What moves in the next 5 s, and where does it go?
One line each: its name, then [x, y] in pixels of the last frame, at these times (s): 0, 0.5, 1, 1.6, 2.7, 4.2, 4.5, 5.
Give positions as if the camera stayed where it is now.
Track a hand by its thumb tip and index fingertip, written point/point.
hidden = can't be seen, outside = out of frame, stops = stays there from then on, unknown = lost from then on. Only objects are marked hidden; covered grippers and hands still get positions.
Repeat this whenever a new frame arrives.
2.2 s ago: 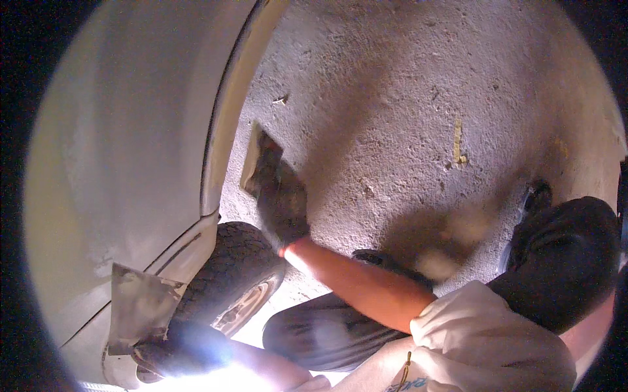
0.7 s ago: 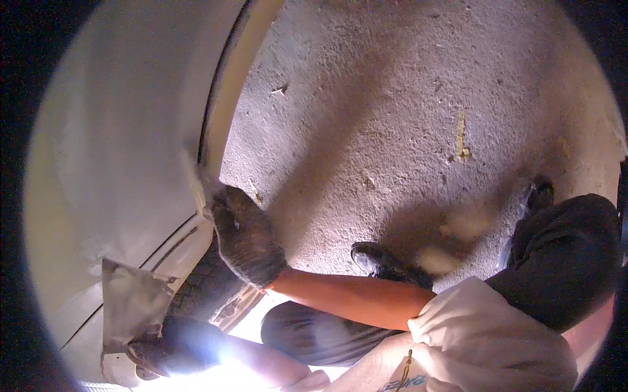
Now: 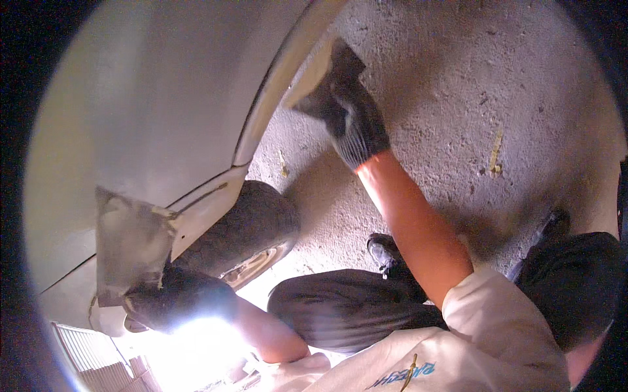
rectangular metal putty scraper: [132, 245] [220, 120] outside hidden hidden [57, 256] [49, 238] [90, 246]
rectangular metal putty scraper: [326, 82] [383, 57] hidden hidden hidden hidden hidden hidden
left hand: [145, 260]/[132, 295] [212, 184]/[168, 187] [449, 112]/outside unknown
right hand: [341, 83]/[336, 67] [420, 54]/[388, 35] unknown

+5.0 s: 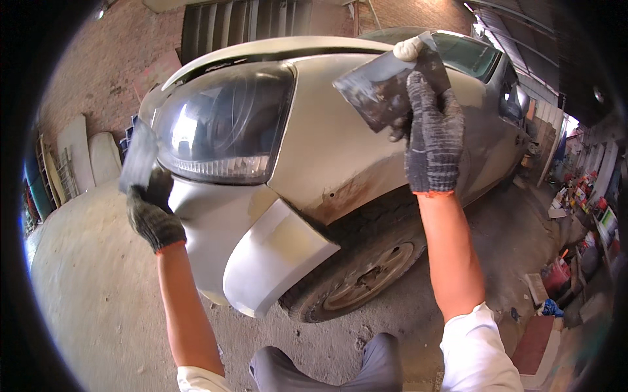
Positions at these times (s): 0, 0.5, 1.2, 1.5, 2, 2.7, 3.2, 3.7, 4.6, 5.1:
rectangular metal putty scraper: [138, 159] [152, 165] [158, 165] [160, 163] [161, 162] [166, 162] [169, 165] [264, 183] [182, 126] [181, 125]
rectangular metal putty scraper: [392, 83] [353, 85] [344, 102] [339, 114] [314, 151] [356, 83] [368, 95] [365, 139] [436, 145] [417, 161]
left hand: [135, 185]/[147, 172] [141, 190]/[150, 180] [148, 191]/[156, 179] [149, 189]/[156, 178] [151, 188]/[157, 178] [154, 189]/[163, 177] [155, 192]/[164, 178] [228, 209]/[221, 190] [169, 155]/[181, 146] [167, 154]/[179, 145]
right hand: [412, 79]/[410, 74] [365, 88]/[369, 92] [352, 107]/[363, 102] [346, 121]/[357, 116] [325, 153]/[335, 144] [366, 85]/[369, 85] [380, 100]/[381, 85] [376, 147]/[378, 118] [452, 145]/[448, 136] [426, 163]/[423, 153]

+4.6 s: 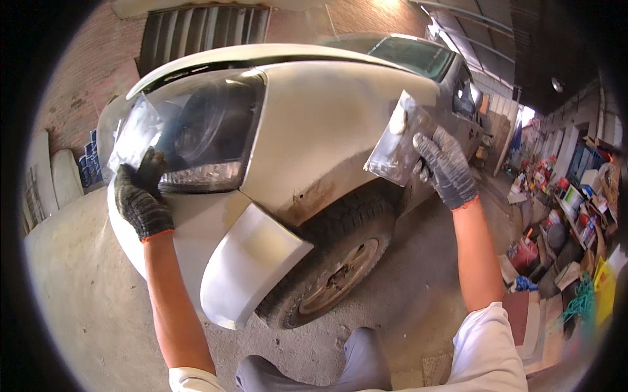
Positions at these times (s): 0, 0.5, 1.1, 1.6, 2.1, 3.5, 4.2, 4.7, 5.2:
rectangular metal putty scraper: [400, 140] [379, 158] [296, 148] [303, 150] [292, 149] [280, 152] [311, 170] [280, 144] [285, 155]
right hand: [417, 139]/[412, 131] [390, 159]/[385, 150] [311, 179]/[279, 172] [316, 181]/[285, 170] [306, 185]/[277, 173] [293, 186]/[263, 179] [316, 196]/[293, 180] [295, 182]/[263, 172] [298, 190]/[266, 182]

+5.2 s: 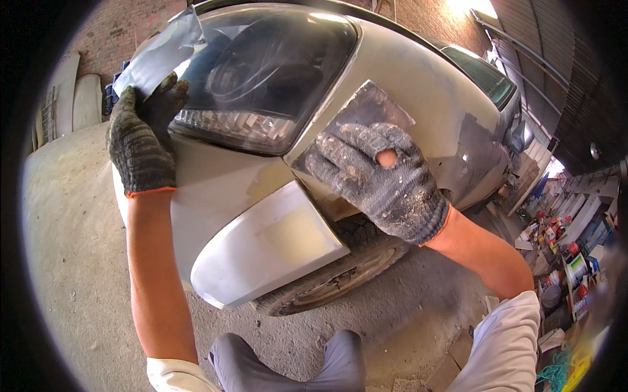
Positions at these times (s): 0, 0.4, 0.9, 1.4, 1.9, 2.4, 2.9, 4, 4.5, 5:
rectangular metal putty scraper: [353, 132] [361, 151] [369, 170] [386, 127] [348, 125] [347, 124] [367, 163] [372, 98] [369, 90] [394, 133]
right hand: [356, 181]/[319, 159] [364, 201]/[329, 177] [370, 215]/[337, 192] [384, 186]/[357, 155] [347, 178]/[317, 151] [347, 175]/[315, 146] [362, 209]/[339, 180] [387, 138]/[350, 114] [380, 133]/[345, 110] [401, 171]/[375, 150]

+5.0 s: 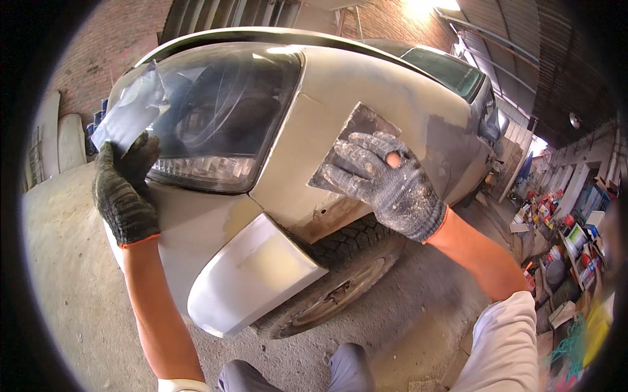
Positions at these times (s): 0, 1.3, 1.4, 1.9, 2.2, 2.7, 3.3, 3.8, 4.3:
rectangular metal putty scraper: [130, 111] [137, 109] [137, 110] [135, 109] [133, 109] [127, 109] [295, 281] [136, 103] [130, 109]
rectangular metal putty scraper: [353, 151] [323, 107] [323, 107] [324, 109] [348, 133] [375, 190] [355, 272] [334, 120] [322, 123]
left hand: [108, 148]/[128, 137] [111, 146]/[125, 137] [110, 146]/[125, 137] [110, 147]/[123, 139] [109, 148]/[123, 138] [99, 157]/[113, 140] [257, 283]/[247, 260] [108, 138]/[117, 129] [108, 146]/[116, 136]
right hand: [366, 187]/[337, 170] [337, 142]/[302, 128] [337, 142]/[301, 128] [337, 145]/[306, 132] [359, 168]/[327, 153] [383, 217]/[362, 196] [385, 290]/[370, 266] [348, 159]/[313, 138] [331, 160]/[302, 136]

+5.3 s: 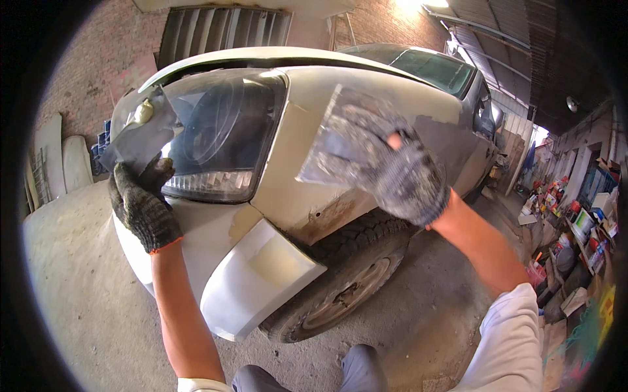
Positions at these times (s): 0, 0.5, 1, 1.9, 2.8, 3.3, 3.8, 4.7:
rectangular metal putty scraper: [143, 131] [143, 133] [143, 133] [145, 133] [148, 134] [146, 133] [158, 170] [159, 135]
rectangular metal putty scraper: [343, 137] [312, 107] [311, 109] [363, 160] [306, 122] [341, 156] [368, 189] [303, 134]
left hand: [122, 166]/[131, 156] [121, 167]/[130, 156] [120, 166]/[130, 156] [124, 165]/[130, 153] [123, 165]/[134, 153] [123, 167]/[133, 155] [133, 202]/[138, 187] [136, 170]/[143, 162]
right hand: [368, 153]/[336, 132] [323, 141]/[293, 132] [328, 124]/[301, 107] [372, 181]/[347, 171] [324, 152]/[293, 143] [346, 184]/[322, 171] [379, 215]/[362, 193] [322, 171]/[292, 158]

